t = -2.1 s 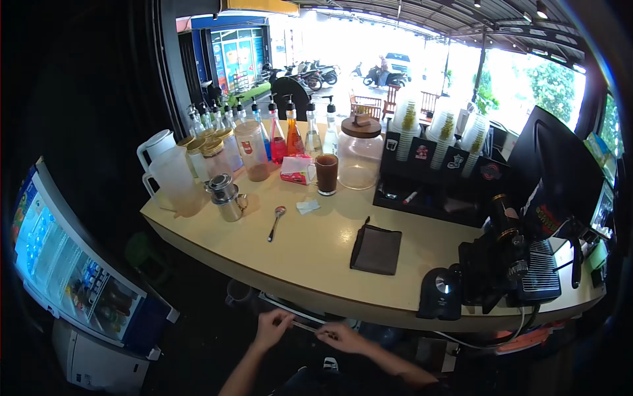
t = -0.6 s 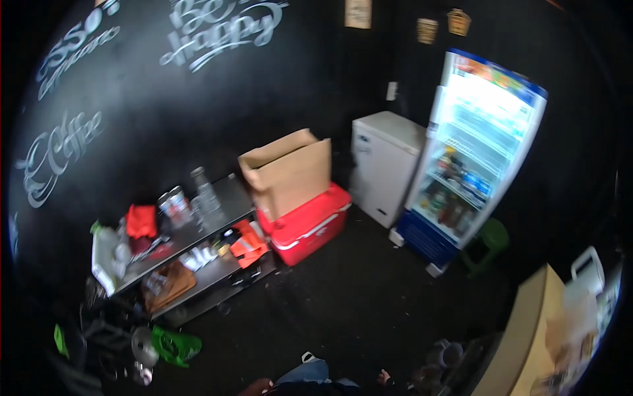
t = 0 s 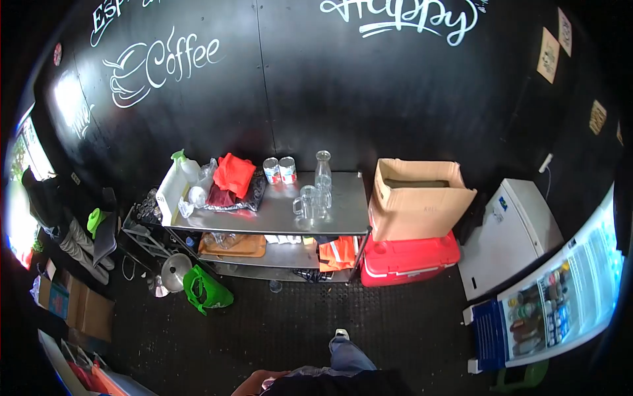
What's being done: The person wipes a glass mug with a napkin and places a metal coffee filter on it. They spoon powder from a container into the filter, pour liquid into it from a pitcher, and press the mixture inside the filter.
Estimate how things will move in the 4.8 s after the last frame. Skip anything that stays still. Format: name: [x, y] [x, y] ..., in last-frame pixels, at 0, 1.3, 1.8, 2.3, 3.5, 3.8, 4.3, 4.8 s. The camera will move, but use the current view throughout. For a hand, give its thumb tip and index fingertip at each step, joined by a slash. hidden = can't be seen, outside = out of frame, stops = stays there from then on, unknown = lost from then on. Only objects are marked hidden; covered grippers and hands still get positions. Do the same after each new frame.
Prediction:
clear glass mug: [322, 200] [334, 194] [346, 200] [337, 182] outside outside hidden hidden
left hand: [285, 374]/[283, 375] [298, 189]/[296, 180] [309, 189]/[309, 186] [317, 164]/[321, 166] outside/[465, 393] outside unknown
right hand: [375, 360]/[373, 368] [332, 186]/[330, 169] [349, 192]/[356, 187] [327, 183]/[342, 170] outside outside unknown

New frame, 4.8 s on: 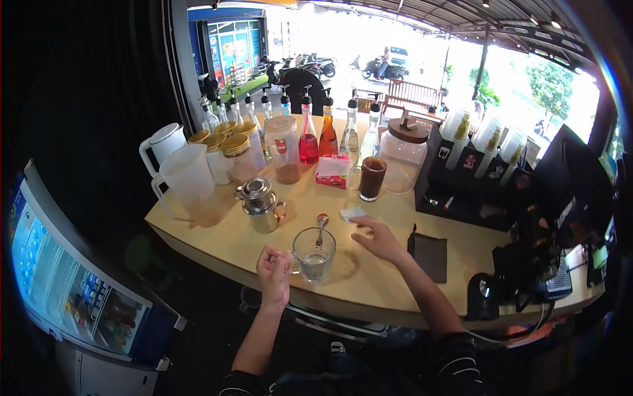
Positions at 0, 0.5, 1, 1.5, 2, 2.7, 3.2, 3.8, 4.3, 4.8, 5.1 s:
clear glass mug: [314, 255] [342, 233] [337, 232] [318, 224] [310, 227] [236, 246] [213, 273] [216, 275] [224, 269] [230, 260] [230, 249]
white paper napkin: [352, 213] [354, 217] [342, 207] [327, 208] [305, 196] [227, 223] [204, 238] [214, 253] [241, 249] [217, 230] [240, 219]
left hand: [287, 252]/[278, 256] [320, 231]/[312, 236] [318, 228]/[317, 235] [301, 217]/[300, 224] [297, 214]/[292, 223] [241, 249]/[229, 255] [196, 259]/[195, 269] [198, 261]/[200, 269] [206, 265]/[205, 277] [199, 247]/[208, 262] [198, 239]/[210, 252]
right hand: [351, 243]/[349, 219] [356, 218]/[353, 212] [353, 210]/[341, 209] [335, 208]/[332, 202] [312, 196]/[306, 186] [240, 221]/[226, 214] [221, 240]/[203, 231] [219, 251]/[212, 251] [240, 244]/[234, 252] [237, 233]/[218, 230] [245, 242]/[239, 221]

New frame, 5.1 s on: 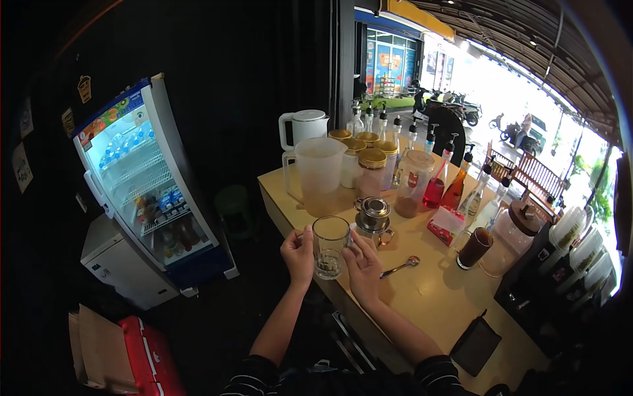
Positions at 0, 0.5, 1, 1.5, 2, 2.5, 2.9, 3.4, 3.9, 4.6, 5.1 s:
clear glass mug: [329, 248] [339, 255] [340, 268] [352, 280] [369, 273] [372, 268] [363, 272] [364, 267] [375, 253] [365, 259] [370, 261]
white paper napkin: [352, 229] [329, 247] [343, 248] [356, 248] [371, 251] [372, 250] [373, 250] [374, 249] [373, 260] [371, 274] [394, 280]
long metal spoon: [401, 266] [401, 266] [401, 266] [401, 266] [401, 266] [401, 266] [401, 266] [401, 266] [401, 266] [401, 266] [414, 270]
left hand: [307, 225]/[310, 241] [313, 236]/[317, 254] [326, 244]/[318, 259] [332, 248]/[329, 263] [344, 241]/[344, 257] [356, 244]/[348, 263] [350, 244]/[342, 261] [342, 235]/[344, 253] [345, 238]/[344, 258] [333, 242]/[338, 263] [339, 246]/[336, 264]
right hand: [346, 250]/[351, 230] [338, 259]/[332, 252] [361, 274]/[352, 272] [360, 246]/[352, 244] [384, 253]/[377, 244] [378, 260]/[369, 254] [381, 276]/[366, 273] [372, 270]/[356, 255] [378, 270]/[376, 257] [380, 279]/[375, 273] [402, 280]/[402, 274]

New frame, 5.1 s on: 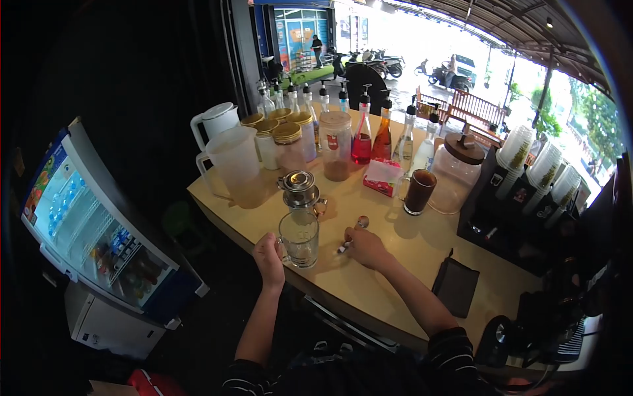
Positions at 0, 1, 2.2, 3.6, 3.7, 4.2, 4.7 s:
clear glass mug: [300, 239] [348, 214] [348, 214] [349, 214] [348, 215] [348, 215] [345, 223]
white paper napkin: [343, 247] [384, 226] [346, 235] [381, 193] [379, 200] [373, 197] [374, 197]
long metal spoon: [354, 234] [394, 230] stops
left hand: [268, 232]/[271, 251] [322, 210]/[318, 210] [343, 237]/[340, 229] [360, 227]/[332, 186] [360, 227]/[332, 186] [351, 230]/[322, 194] [303, 216]/[270, 199]
right hand: [351, 245]/[349, 239] [393, 218]/[393, 213] [357, 226]/[362, 215] [386, 184]/[379, 180] [379, 194]/[379, 191] [372, 217]/[369, 205] [337, 177]/[341, 168]

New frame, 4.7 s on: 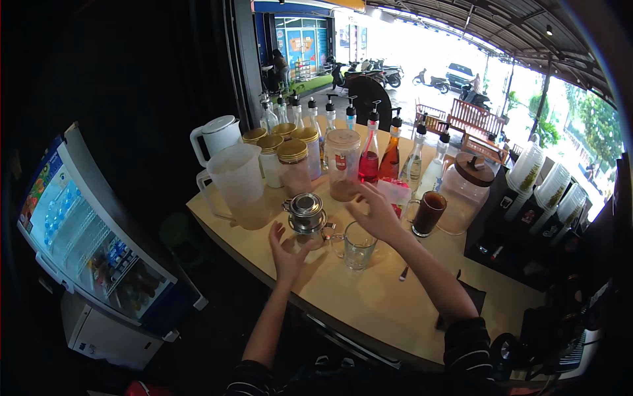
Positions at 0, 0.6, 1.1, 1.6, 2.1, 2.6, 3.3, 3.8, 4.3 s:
metal coffee filter: [307, 213] [302, 209] [335, 200] [362, 225] stops
round metal filter lid: [306, 204] [301, 201] [336, 189] [364, 215] [363, 216] [378, 189] [387, 260] stops
left hand: [310, 242]/[276, 223] [318, 241]/[294, 220] [319, 240]/[291, 219] [319, 240]/[293, 219] [318, 240]/[293, 219] [319, 240]/[292, 219] [319, 240]/[294, 218] [308, 234]/[282, 218] [371, 249]/[349, 193]
right hand: [349, 204]/[353, 194] [299, 217]/[304, 179] [333, 210]/[335, 161] [364, 238]/[359, 188] [360, 242]/[358, 189] [379, 209]/[377, 181] [389, 236]/[386, 246] [382, 249]/[389, 256] [380, 246]/[385, 241]

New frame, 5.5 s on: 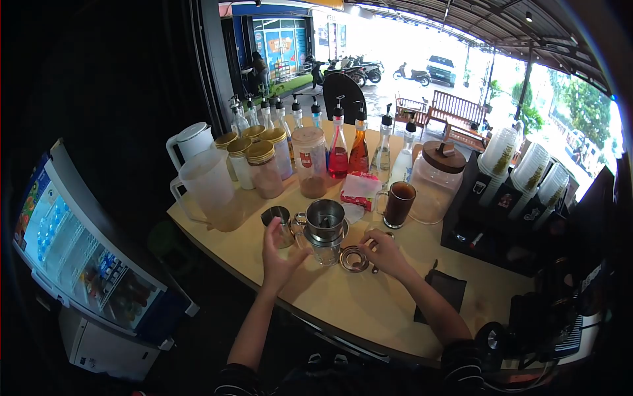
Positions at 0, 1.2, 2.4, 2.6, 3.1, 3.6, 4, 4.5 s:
clear plastic powder container: [311, 163] [309, 149] [230, 265] [228, 263] [271, 252] [274, 268] [260, 257] [255, 252]
translucent plastic container lid: [308, 136] [308, 136] [249, 250] [264, 274] [411, 258] [405, 256] stops
left hand: [308, 250]/[277, 219] [318, 142]/[295, 125] [248, 289]/[214, 243] [253, 287]/[210, 244] [298, 275]/[255, 236] [293, 287]/[252, 250] [289, 281]/[252, 245] [282, 279]/[242, 246]
right hand: [360, 248]/[365, 244] [385, 229]/[387, 231] [261, 281]/[210, 249] [278, 306]/[244, 253] [401, 267]/[420, 240] [323, 278]/[327, 269] [280, 278]/[267, 268] [261, 273]/[257, 258]

